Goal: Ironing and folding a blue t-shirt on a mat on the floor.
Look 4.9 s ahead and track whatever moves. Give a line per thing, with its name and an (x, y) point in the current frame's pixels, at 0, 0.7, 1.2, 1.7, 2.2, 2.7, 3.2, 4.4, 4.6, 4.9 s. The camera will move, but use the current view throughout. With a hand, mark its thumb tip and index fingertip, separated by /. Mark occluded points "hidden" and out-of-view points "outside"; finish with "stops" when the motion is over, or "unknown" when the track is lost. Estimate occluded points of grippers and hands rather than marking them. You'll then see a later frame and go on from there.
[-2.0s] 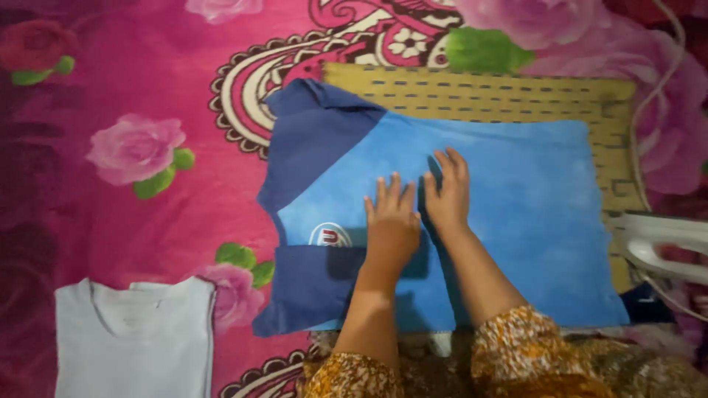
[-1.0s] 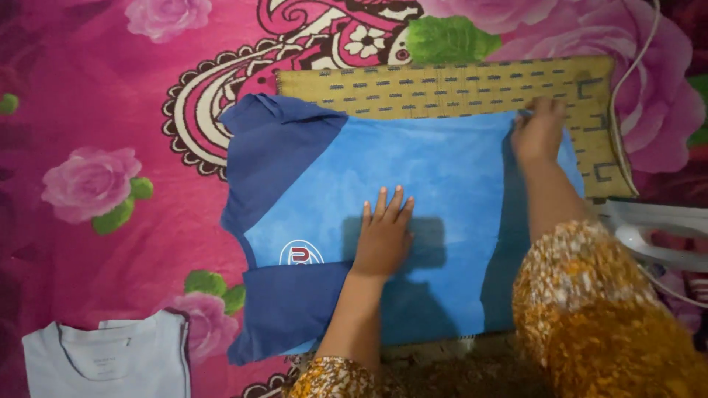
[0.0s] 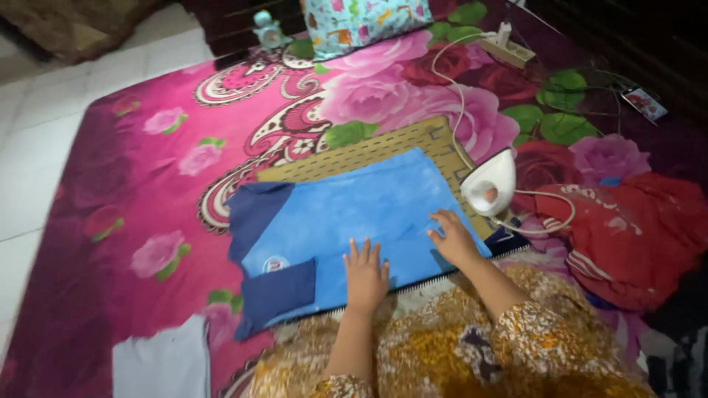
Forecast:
white electric iron: (490, 185) (490, 185) (490, 185) (490, 185) (490, 185) (480, 162) (416, 198) (451, 178) (433, 174) (447, 166)
left hand: (385, 264)/(375, 243) (391, 258)/(380, 234) (396, 255)/(386, 228) (389, 235)/(381, 211) (388, 229)/(379, 210) (385, 228)/(367, 213) (373, 219)/(356, 208) (393, 226)/(378, 210) stops
right hand: (428, 231)/(429, 213) (440, 207)/(441, 186) (446, 220)/(448, 201) (431, 221)/(432, 202) (490, 227)/(492, 223) (484, 169)/(494, 161) (396, 211)/(412, 194) (429, 160)/(457, 166) (413, 160)/(441, 162) (426, 151)/(455, 153)

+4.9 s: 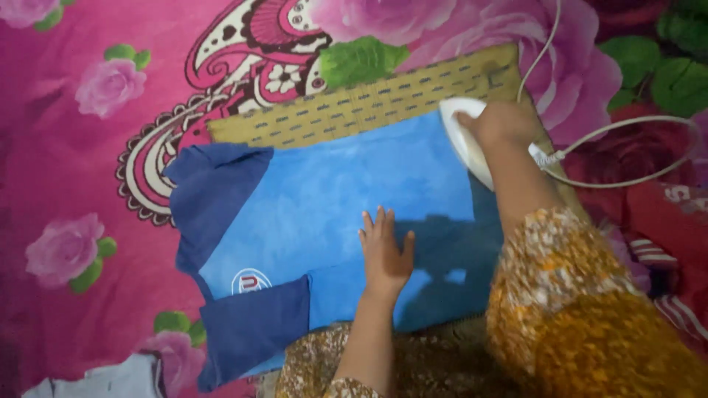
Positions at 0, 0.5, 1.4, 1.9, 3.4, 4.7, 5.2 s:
white electric iron: (485, 142) (476, 164) (459, 155) (479, 187) (328, 196) (218, 211) (197, 223)
left hand: (411, 236)/(389, 212) (412, 235)/(391, 210) (397, 224)/(377, 204) (377, 225)/(359, 209) (278, 226)/(266, 213) (228, 228)/(204, 218) (184, 249)/(161, 249)
right hand: (456, 117)/(496, 118) (448, 157)/(482, 142) (433, 164)/(455, 136) (453, 198)/(470, 172) (315, 214)/(338, 189) (206, 214)/(233, 193) (178, 241)/(203, 214)

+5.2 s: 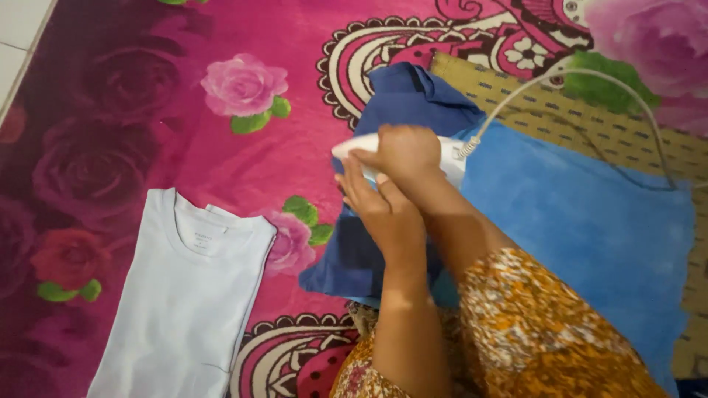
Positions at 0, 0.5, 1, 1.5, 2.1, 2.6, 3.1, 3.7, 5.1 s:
white electric iron: (400, 158) (487, 196) (511, 176) (569, 265) (531, 165) (581, 270) (705, 266) (635, 207) (575, 329)
left hand: (384, 177)/(353, 161) (415, 181)/(397, 165) (445, 190)/(433, 174) (467, 201)/(457, 187) (475, 211)/(469, 189) (516, 231)/(514, 206) (543, 260)/(540, 234) (536, 252)/(532, 225) (524, 240)/(521, 220)
right hand: (352, 157)/(385, 145) (443, 196)/(477, 183) (472, 166)/(510, 160) (531, 274)/(557, 251) (494, 135)/(531, 142) (534, 270)/(562, 260) (672, 239)/outside (598, 188)/(641, 187) (533, 311)/(567, 311)

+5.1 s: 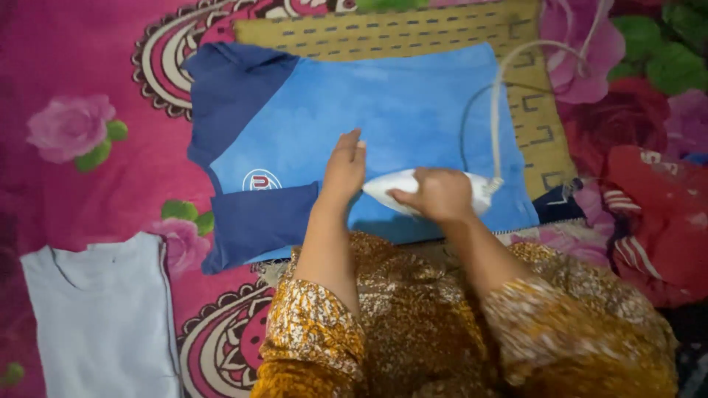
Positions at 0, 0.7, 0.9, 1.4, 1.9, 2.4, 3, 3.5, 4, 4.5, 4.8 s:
white electric iron: (427, 192) (469, 194) (494, 188) (502, 184) (472, 226) (437, 235) (381, 199) (480, 175) (584, 108) (583, 131) (570, 126)
left hand: (362, 144)/(359, 130) (415, 205)/(408, 183) (410, 207)/(404, 190) (407, 200)/(401, 187) (406, 181)/(399, 168) (374, 154)/(370, 141) (325, 150)/(318, 139) (373, 164)/(367, 151) (376, 164)/(372, 150) (373, 159)/(367, 143) (376, 153)/(370, 136)
right hand: (391, 195)/(419, 182) (436, 173)/(463, 176) (469, 159)/(495, 170) (482, 157)/(511, 168) (441, 244)/(462, 223) (397, 236)/(423, 223) (337, 197)/(356, 190) (462, 153)/(492, 151) (593, 111)/(599, 105) (561, 139)/(587, 132) (477, 149)/(490, 142)

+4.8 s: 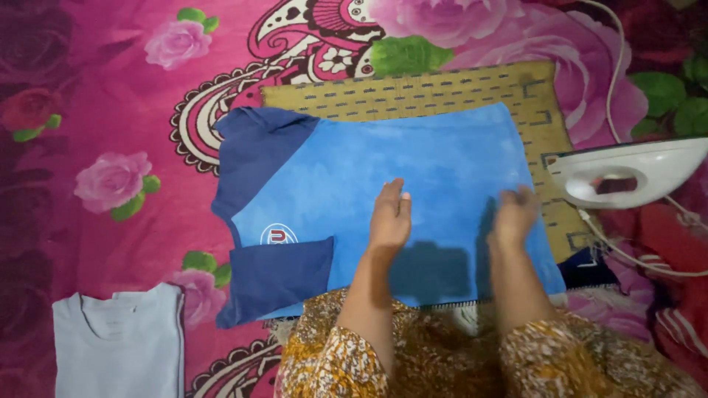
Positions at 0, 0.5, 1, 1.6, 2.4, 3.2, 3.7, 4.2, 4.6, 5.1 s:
blue t-shirt with navy sleeves: (382, 212) (379, 200) (377, 218) (385, 236) (394, 252) (397, 228) (392, 227) (397, 228) (403, 231) (403, 240)
left hand: (405, 194)/(399, 178) (397, 186)/(389, 172) (391, 186)/(384, 161) (385, 208)/(386, 203) (338, 238)/(336, 232) (274, 202)/(255, 195) (246, 216)/(247, 222) (257, 222)/(245, 224) (253, 248)/(243, 254) (252, 230)/(243, 231)
right hand: (505, 192)/(518, 185) (395, 132)/(391, 111) (405, 174)/(406, 167) (491, 199)/(489, 196) (451, 245)/(450, 225) (350, 204)/(348, 195) (356, 210)/(350, 198) (352, 231)/(344, 225) (357, 251)/(347, 248) (289, 282)/(279, 248)

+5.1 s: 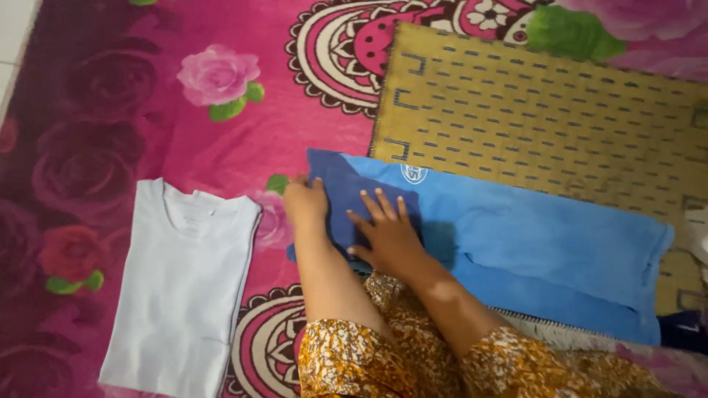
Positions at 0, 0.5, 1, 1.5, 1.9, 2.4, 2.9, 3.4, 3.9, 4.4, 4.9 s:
blue t-shirt with navy sleeves: (481, 243) (474, 251) (474, 251) (474, 251) (474, 251) (453, 237) (537, 283) (561, 284) (496, 253) (490, 229) (475, 233)
left hand: (318, 177)/(307, 175) (323, 165)/(307, 151) (400, 192)/(377, 167) (439, 272)/(433, 263) (507, 315)/(515, 279) (520, 320)/(521, 279) (563, 322)/(558, 273) (582, 322)/(568, 280) (448, 240)/(435, 224) (430, 217)/(421, 187) (431, 223)/(423, 190)
right hand: (351, 253)/(350, 213) (351, 242)/(353, 203) (462, 248)/(469, 225) (563, 319)/(565, 287) (599, 295)/(614, 283) (581, 281)/(595, 274) (697, 317)/(677, 282) (694, 326)/outside (416, 281)/(440, 239) (515, 250)/(530, 231) (520, 231)/(556, 206)

